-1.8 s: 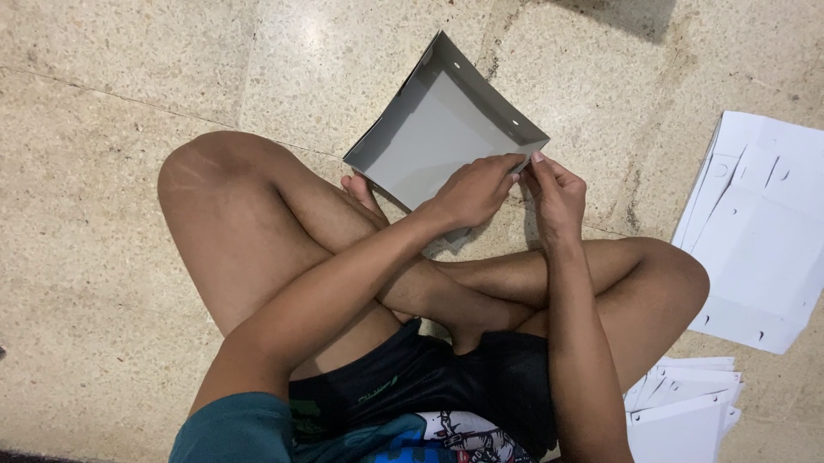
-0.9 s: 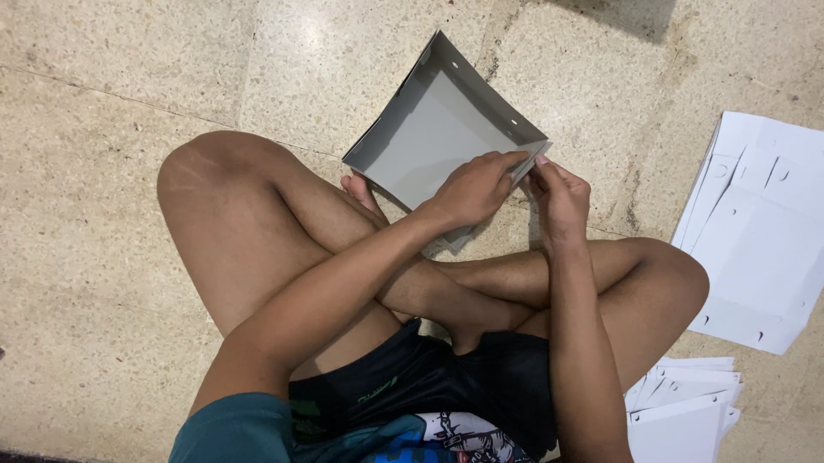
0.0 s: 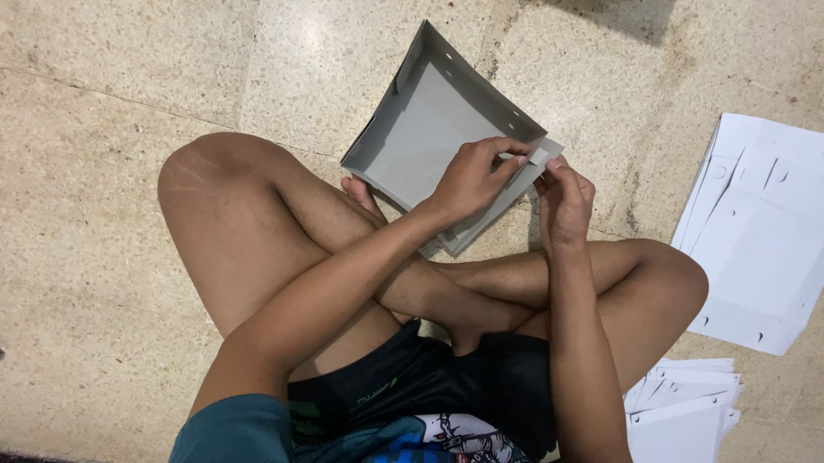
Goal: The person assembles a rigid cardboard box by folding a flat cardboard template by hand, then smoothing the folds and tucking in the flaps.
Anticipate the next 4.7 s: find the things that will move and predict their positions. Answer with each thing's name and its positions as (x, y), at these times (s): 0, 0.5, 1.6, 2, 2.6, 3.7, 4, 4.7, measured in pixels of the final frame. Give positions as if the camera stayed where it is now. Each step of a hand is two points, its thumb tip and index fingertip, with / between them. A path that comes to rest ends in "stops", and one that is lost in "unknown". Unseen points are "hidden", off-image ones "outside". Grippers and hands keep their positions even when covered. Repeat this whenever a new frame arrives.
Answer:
grey cardboard box with white outside: (447, 132) (442, 133) (428, 145) (426, 148) (461, 126) (495, 81) (490, 91) (485, 70)
left hand: (521, 159)/(533, 151) (524, 149)/(531, 139) (509, 156)/(526, 137) (505, 158)/(522, 139) (500, 187)/(528, 170) (445, 140)/(447, 143) (424, 145)/(427, 159) (420, 128)/(426, 138)
right hand: (551, 165)/(538, 163) (552, 151)/(536, 149) (530, 152)/(530, 148) (525, 163)/(525, 150) (514, 178)/(518, 153) (512, 168)/(514, 155) (510, 173)/(512, 163) (509, 157)/(513, 152)

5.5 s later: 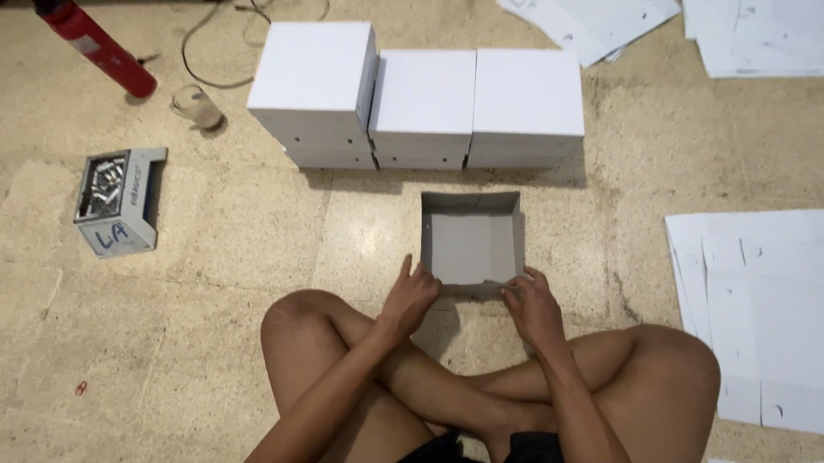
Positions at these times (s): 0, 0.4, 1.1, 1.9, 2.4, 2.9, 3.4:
grey cardboard box with white outside: (472, 243) (473, 235) (478, 237) (451, 242) (463, 251) (472, 252) (477, 254)
left hand: (415, 301)/(428, 288) (428, 284)/(429, 264) (441, 280)/(431, 261) (426, 260)/(407, 267) (438, 281)/(413, 264) (439, 296)/(419, 259) (437, 302)/(421, 269)
right hand: (503, 293)/(509, 287) (504, 284)/(513, 272) (501, 284)/(517, 261) (529, 306)/(512, 310) (500, 303)/(516, 269) (498, 304)/(519, 265) (508, 290)/(524, 275)

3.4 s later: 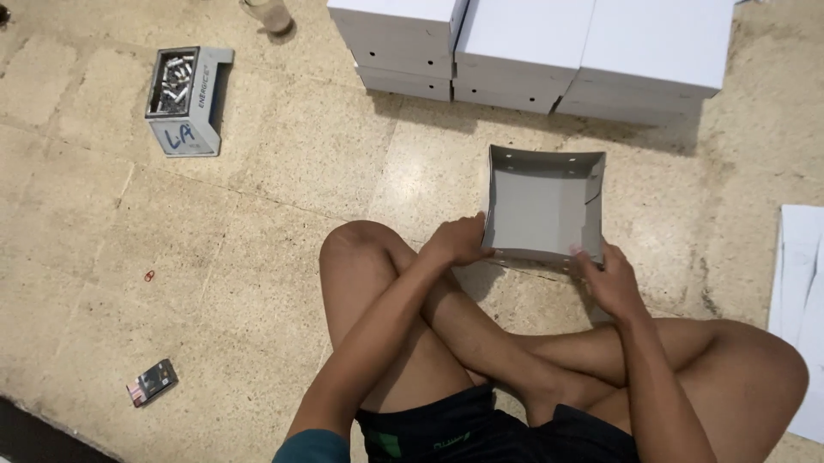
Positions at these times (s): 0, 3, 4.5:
grey cardboard box with white outside: (545, 207) (555, 236) (537, 243)
glass mug with milky drink: (268, 13) (268, 13) (271, 52)
left hand: (492, 252)/(477, 216) (123, 264)/(115, 246) (251, 71)/(199, 46)
right hand: (573, 251)/(590, 238) (616, 262)/(606, 267) (609, 268)/(599, 261)

